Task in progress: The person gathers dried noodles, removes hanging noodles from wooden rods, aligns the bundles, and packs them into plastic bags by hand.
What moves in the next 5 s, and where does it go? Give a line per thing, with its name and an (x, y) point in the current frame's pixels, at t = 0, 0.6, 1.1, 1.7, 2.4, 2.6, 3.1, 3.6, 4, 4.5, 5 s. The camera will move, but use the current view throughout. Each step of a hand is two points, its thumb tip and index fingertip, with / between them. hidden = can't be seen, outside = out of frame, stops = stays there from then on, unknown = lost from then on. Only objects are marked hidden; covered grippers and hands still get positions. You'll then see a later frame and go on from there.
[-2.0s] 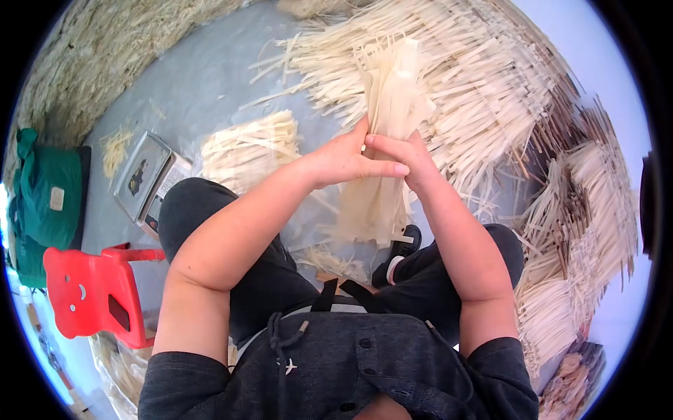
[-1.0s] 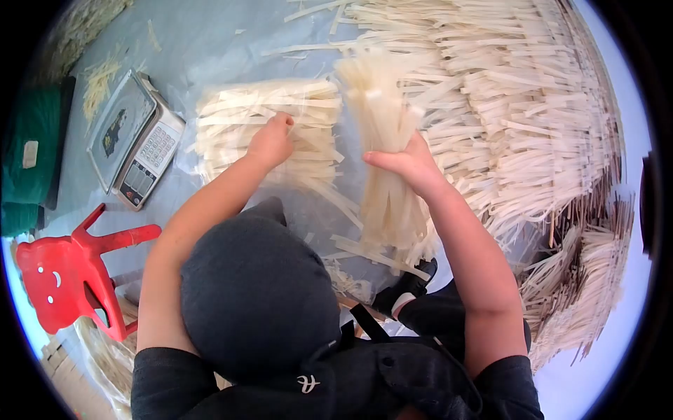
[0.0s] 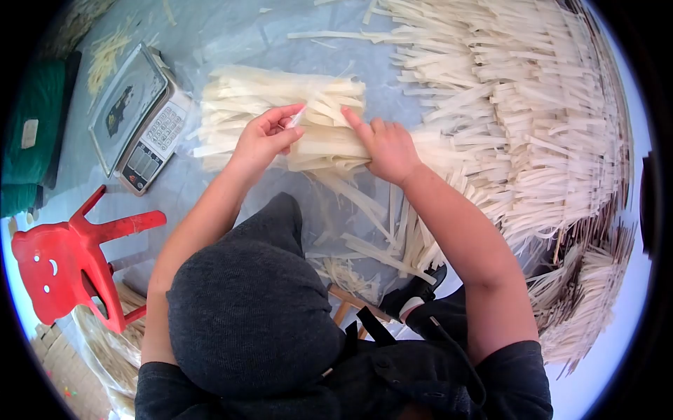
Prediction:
bundle of dried flat noodles: (379, 149) (379, 137) (377, 148) (372, 159) (358, 139) (351, 145) (332, 151) (303, 144) (291, 149) (291, 149) hidden
clear plastic bag of noodles: (279, 115) (281, 119) (280, 123) (279, 131) (274, 132) (272, 131) (271, 134) (267, 137) (273, 140) stops
short thin noodle strand: hidden hidden hidden hidden hidden hidden hidden (333, 74) (333, 74) (333, 74) (346, 107)
left hand: (300, 131)/(302, 110) (308, 147)/(305, 111) (324, 145)/(327, 107) (312, 150)/(315, 108) (326, 163)/(344, 126) (325, 161)/(336, 120) (307, 159)/(310, 124) (324, 162)/(346, 134) (193, 116)/(183, 106) (208, 128)/(189, 133) (240, 144)/(249, 117)
right hand: (374, 155)/(348, 110) (376, 140)/(350, 100) (369, 147)/(338, 109) (370, 155)/(338, 128) (349, 134)/(339, 113) (337, 145)/(329, 120) (379, 126)/(391, 101) (359, 129)/(361, 128) (391, 139)/(378, 142) (373, 125)/(365, 127) (369, 104)/(373, 99)

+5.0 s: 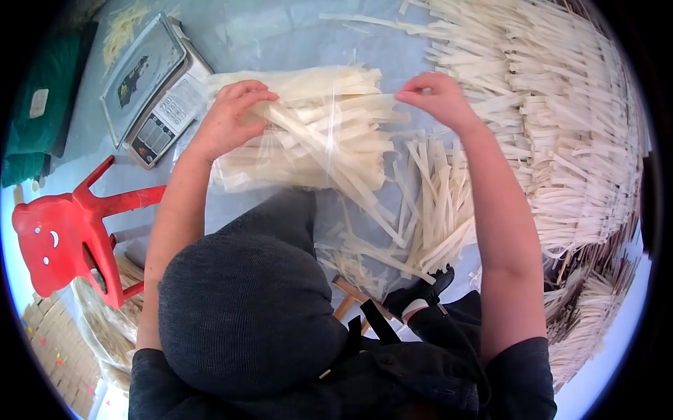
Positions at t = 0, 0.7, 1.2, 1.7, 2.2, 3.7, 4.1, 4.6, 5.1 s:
clear plastic bag of noodles: (297, 128) (297, 128) (293, 128) (298, 128) (299, 127) (293, 133) (290, 136) (296, 143) (294, 146)
short thin noodle strand: (379, 98) (396, 134) stops
left hand: (260, 125)/(272, 97) (266, 117)/(268, 86) (250, 103)/(259, 94) (257, 102)/(263, 96) (288, 106)/(276, 102) (324, 136)/(316, 143) (319, 133)/(311, 140) (338, 146)/(332, 156) (340, 154)/(333, 162)
right hand: (403, 98)/(408, 93) (362, 187)/(355, 151) (383, 168)/(367, 141) (391, 143)/(366, 128) (403, 98)/(411, 81) (395, 135)/(388, 129) (435, 172)/(431, 162) (341, 197)/(340, 191) (338, 207)/(344, 201)

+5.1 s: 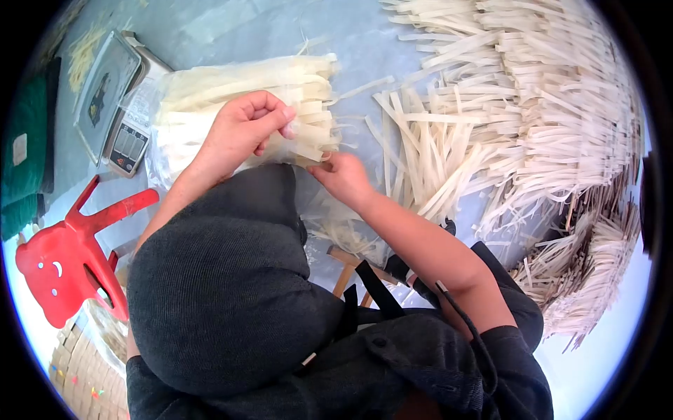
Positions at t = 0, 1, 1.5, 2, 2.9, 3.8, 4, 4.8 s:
long flat noodle strand: (352, 215) (352, 215) (352, 215) (352, 215) (397, 232) (392, 172) hidden hidden
left hand: (287, 110)/(283, 120) (278, 100)/(277, 109) (181, 81)/(180, 68) (174, 96)/(158, 88) (446, 338)/(485, 299) (414, 187)/(403, 176) (511, 223)/(480, 161) unknown
right hand: (310, 171)/(317, 164) (336, 175)/(341, 158) (342, 153)/(350, 136) (379, 149)/(385, 136) (430, 251)/(422, 240) unknown

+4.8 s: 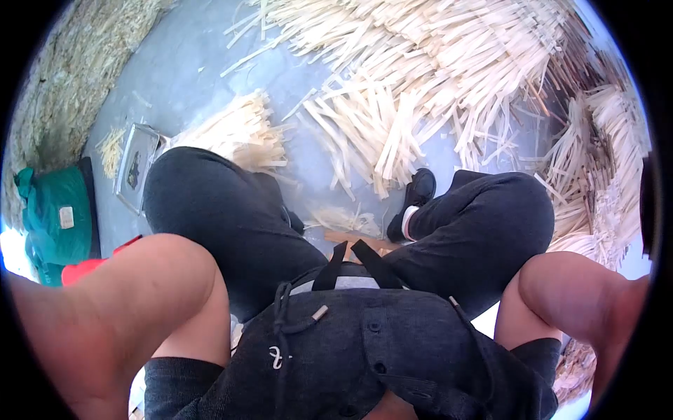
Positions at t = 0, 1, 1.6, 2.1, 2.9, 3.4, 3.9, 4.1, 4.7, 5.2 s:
bundle of dried flat noodles: (366, 134) (366, 134) (366, 134) (366, 134) (366, 134) (366, 134) (366, 134) (366, 134) (358, 136) (343, 144)

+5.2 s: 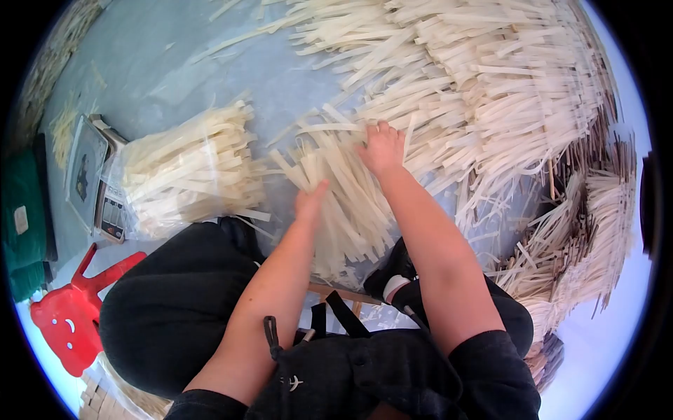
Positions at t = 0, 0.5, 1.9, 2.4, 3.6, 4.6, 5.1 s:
bundle of dried flat noodles: (339, 191) (335, 191) (334, 202) (343, 206) (354, 349) outside (450, 149)
left hand: (326, 181)/(314, 182) (323, 177)/(310, 180) (345, 198)/(308, 175) (346, 199)/(308, 174) (431, 355)/(433, 227) unknown
right hand: (364, 134)/(370, 123) (363, 178)/(363, 158) (298, 133)/(306, 116) (343, 144)/(349, 140) (342, 326)/(370, 186) unknown

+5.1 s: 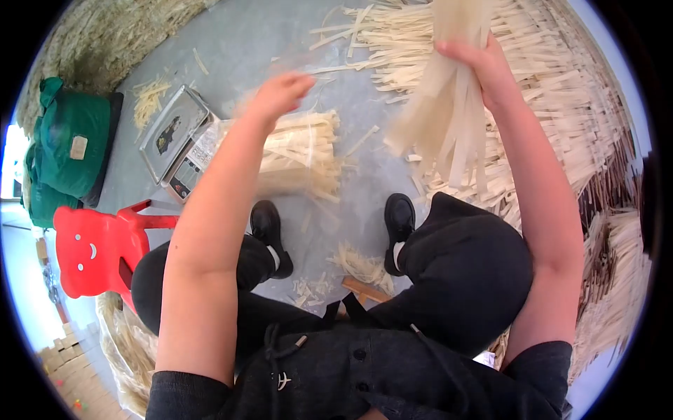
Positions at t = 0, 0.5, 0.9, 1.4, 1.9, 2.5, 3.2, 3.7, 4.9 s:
clear plastic bag of noodles: (284, 152) (283, 146) (299, 129) (309, 130) (315, 138) (297, 139) (289, 139) (256, 107) (178, 129)
bundle of dried flat noodles: (454, 79) (424, 90) (439, 92) (446, 97) (427, 163) (411, 182) stops
left hand: (311, 84)/(309, 84) (275, 132)/(272, 131) (258, 107)/(258, 108) (287, 107)/(286, 107) (314, 127)/(311, 128) (228, 136)/(230, 132) (231, 142)/(253, 153) (213, 142)/(250, 140) (165, 188)/(169, 187)
right hand: (442, 44)/(446, 21) (414, 72)/(422, 56) (429, 65)/(438, 50) (436, 80)/(448, 56) (428, 190)/(439, 166) (427, 149)/(428, 142) (315, 130)/(318, 130) (211, 80)/(213, 62) (242, 87)/(244, 84)

